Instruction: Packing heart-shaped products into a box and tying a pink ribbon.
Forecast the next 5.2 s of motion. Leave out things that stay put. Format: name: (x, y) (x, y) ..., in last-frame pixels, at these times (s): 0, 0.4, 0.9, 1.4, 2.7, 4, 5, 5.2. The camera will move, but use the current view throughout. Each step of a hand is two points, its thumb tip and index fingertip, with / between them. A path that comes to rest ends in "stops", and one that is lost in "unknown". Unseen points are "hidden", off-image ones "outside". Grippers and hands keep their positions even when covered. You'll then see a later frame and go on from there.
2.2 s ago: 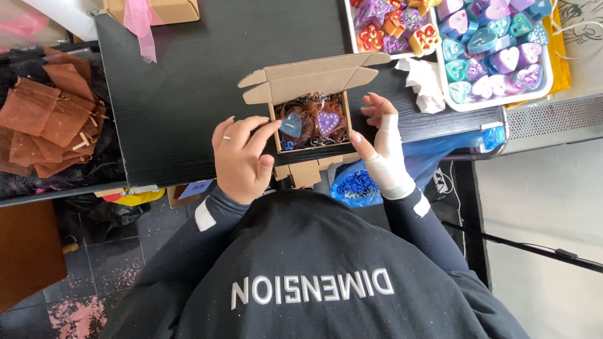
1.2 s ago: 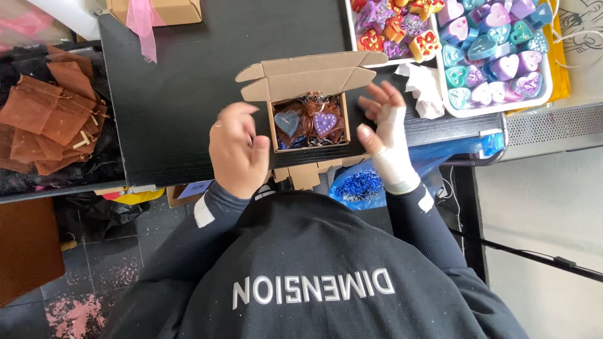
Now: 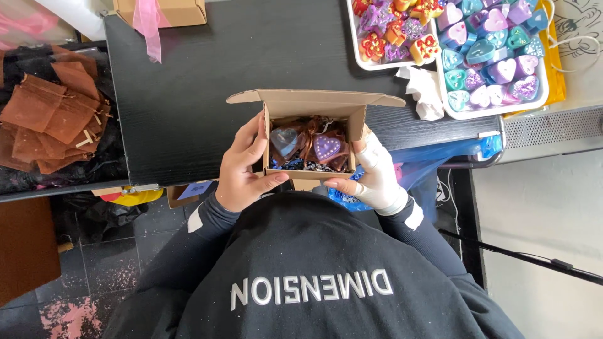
small cardboard box: (313, 137) (311, 147) (313, 153) (314, 155) (308, 162) (307, 153) (306, 156) (305, 163)
left hand: (290, 179)/(272, 122) (292, 191)/(266, 120) (291, 187)/(273, 123) (290, 188)/(267, 125) (296, 197)/(276, 150) (292, 174)/(252, 124) (281, 173)/(254, 133) (279, 176)/(256, 140)
right hand: (326, 186)/(347, 128) (336, 197)/(356, 138) (333, 197)/(352, 151) (332, 204)/(354, 146) (329, 198)/(342, 152) (333, 168)/(359, 113) (328, 181)/(356, 125) (330, 190)/(356, 140)

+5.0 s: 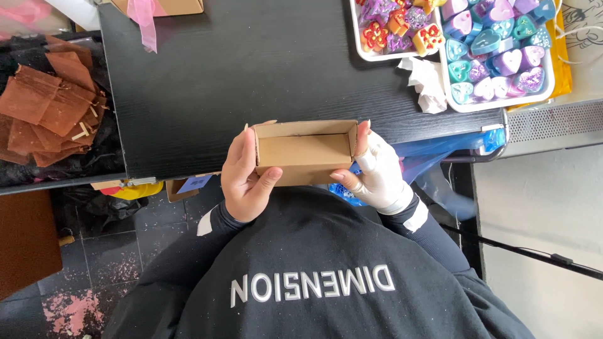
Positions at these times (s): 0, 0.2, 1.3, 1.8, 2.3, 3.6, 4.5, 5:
small cardboard box: (306, 153) (305, 160) (309, 160) (316, 158) (315, 160) (325, 162) (311, 124) (319, 110)
left hand: (281, 170)/(252, 129) (278, 173)/(254, 136) (283, 174)/(268, 157) (296, 180)/(286, 152) (293, 184)/(283, 168) (304, 205)/(293, 120) (333, 162)/(312, 101) (351, 145)/(340, 85)
right hand: (329, 178)/(357, 120) (330, 187)/(357, 135) (339, 176)/(360, 140) (335, 180)/(348, 143) (334, 184)/(341, 166) (345, 199)/(356, 115) (421, 169)/(420, 172) (399, 156)/(403, 148)

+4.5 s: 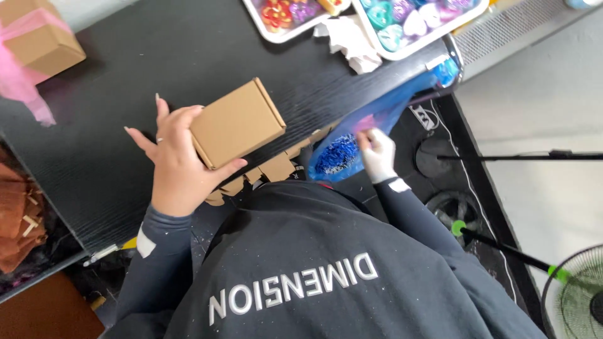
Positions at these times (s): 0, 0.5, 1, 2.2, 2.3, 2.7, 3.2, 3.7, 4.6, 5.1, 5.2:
small cardboard box: (237, 123) (247, 105) (242, 110) stops
pink ribbon: hidden hidden hidden hidden hidden (374, 123) (355, 134) (255, 195) (202, 174) (174, 206) (169, 223)
left hand: (246, 163)/(197, 110) (264, 139)/(224, 83) (261, 137)/(219, 82) (260, 144)/(217, 87) (261, 143)/(217, 86) (256, 141)/(212, 84) (251, 159)/(201, 122) (232, 213)/(237, 208) (85, 235)/(91, 207) (124, 226)/(117, 207) (137, 222)/(131, 205)
right hand: (360, 135)/(362, 138) (354, 123)/(355, 113) (352, 122)/(350, 118) (362, 121)/(364, 115) (362, 129)/(364, 123) (369, 125)/(369, 117) (358, 150)/(350, 139) (262, 191)/(249, 180) (312, 116)/(302, 100) (295, 138)/(287, 100) (271, 139)/(251, 87)

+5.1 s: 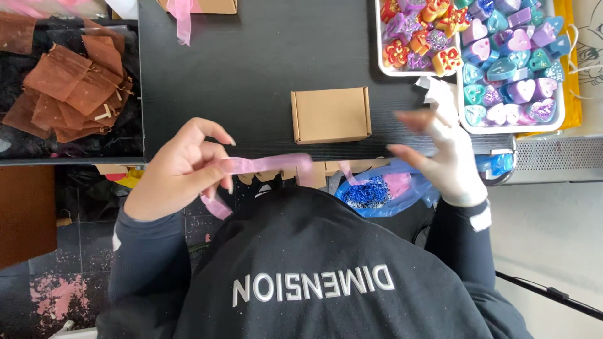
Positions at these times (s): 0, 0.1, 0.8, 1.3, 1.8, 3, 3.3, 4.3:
small cardboard box: (331, 115) (331, 115) (304, 123) (323, 167) (315, 165) (301, 138) stops
pink ribbon: (273, 164) (263, 177) (274, 168) (312, 170) (354, 172) (352, 131) (342, 190) (376, 130)
left hand: (229, 162)/(228, 144) (241, 163)/(240, 147) (271, 147)/(290, 140) (301, 164)/(304, 134) (295, 154)/(303, 129) (264, 116)/(256, 67) (350, 138)/(370, 81) (326, 181)/(353, 121)
right hand: (392, 152)/(402, 116) (369, 144)/(382, 92) (303, 164)/(342, 114) (353, 137)/(332, 106) (358, 139)/(330, 116) (391, 143)/(386, 97) (335, 165)/(329, 133) (412, 107)/(406, 114)

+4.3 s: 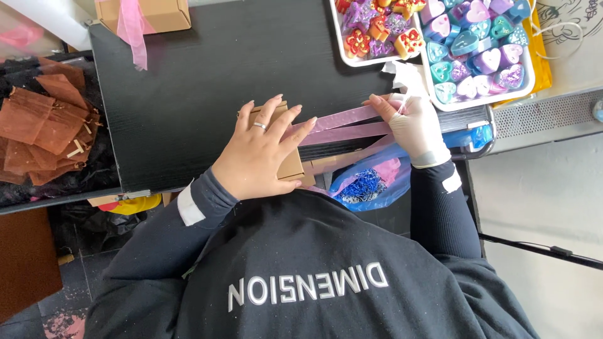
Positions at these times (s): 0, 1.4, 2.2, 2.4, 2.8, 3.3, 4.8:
small cardboard box: (279, 141) (269, 131) (277, 141) (285, 141) (300, 132) (311, 132) (355, 170)
pink ribbon: (341, 124) (334, 118) (301, 158) (293, 154) (301, 128) (308, 138) (347, 176)
left hand: (299, 184)/(313, 121) (314, 151)/(306, 110) (296, 133)/(285, 94) (285, 132)/(274, 92) (283, 143)/(279, 104) (288, 150)/(292, 108) (269, 193)/(277, 192)
right hand: (371, 97)/(368, 104) (263, 200)/(238, 165) (293, 113)/(282, 85) (306, 117)/(286, 96) (307, 113)/(323, 106) (336, 136)/(350, 136) (391, 157)/(397, 175)

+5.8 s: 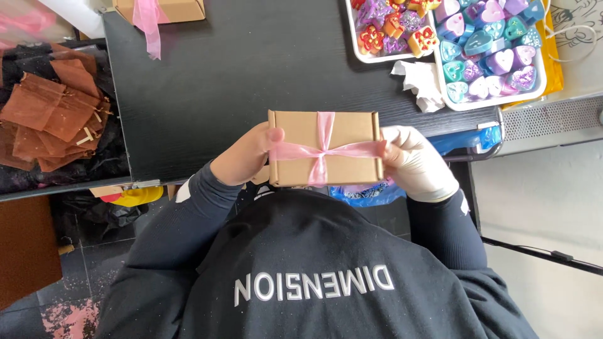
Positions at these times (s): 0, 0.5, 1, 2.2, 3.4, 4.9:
small cardboard box: (325, 148) (314, 151) (317, 157) (295, 140) (301, 135) (300, 139)
pink ribbon: (322, 153) (311, 157) (314, 159) (295, 142) (304, 131) (279, 118)
left hand: (279, 132)/(306, 128) (266, 123)/(309, 126) (268, 131)/(312, 136) (287, 135)/(269, 101) (321, 180)/(323, 161) (160, 73)/(163, 74)
right hand: (386, 143)/(368, 145) (371, 158)/(349, 154) (370, 155)/(353, 153) (340, 154)/(345, 155) (337, 131)/(332, 128) (338, 129)/(333, 137)

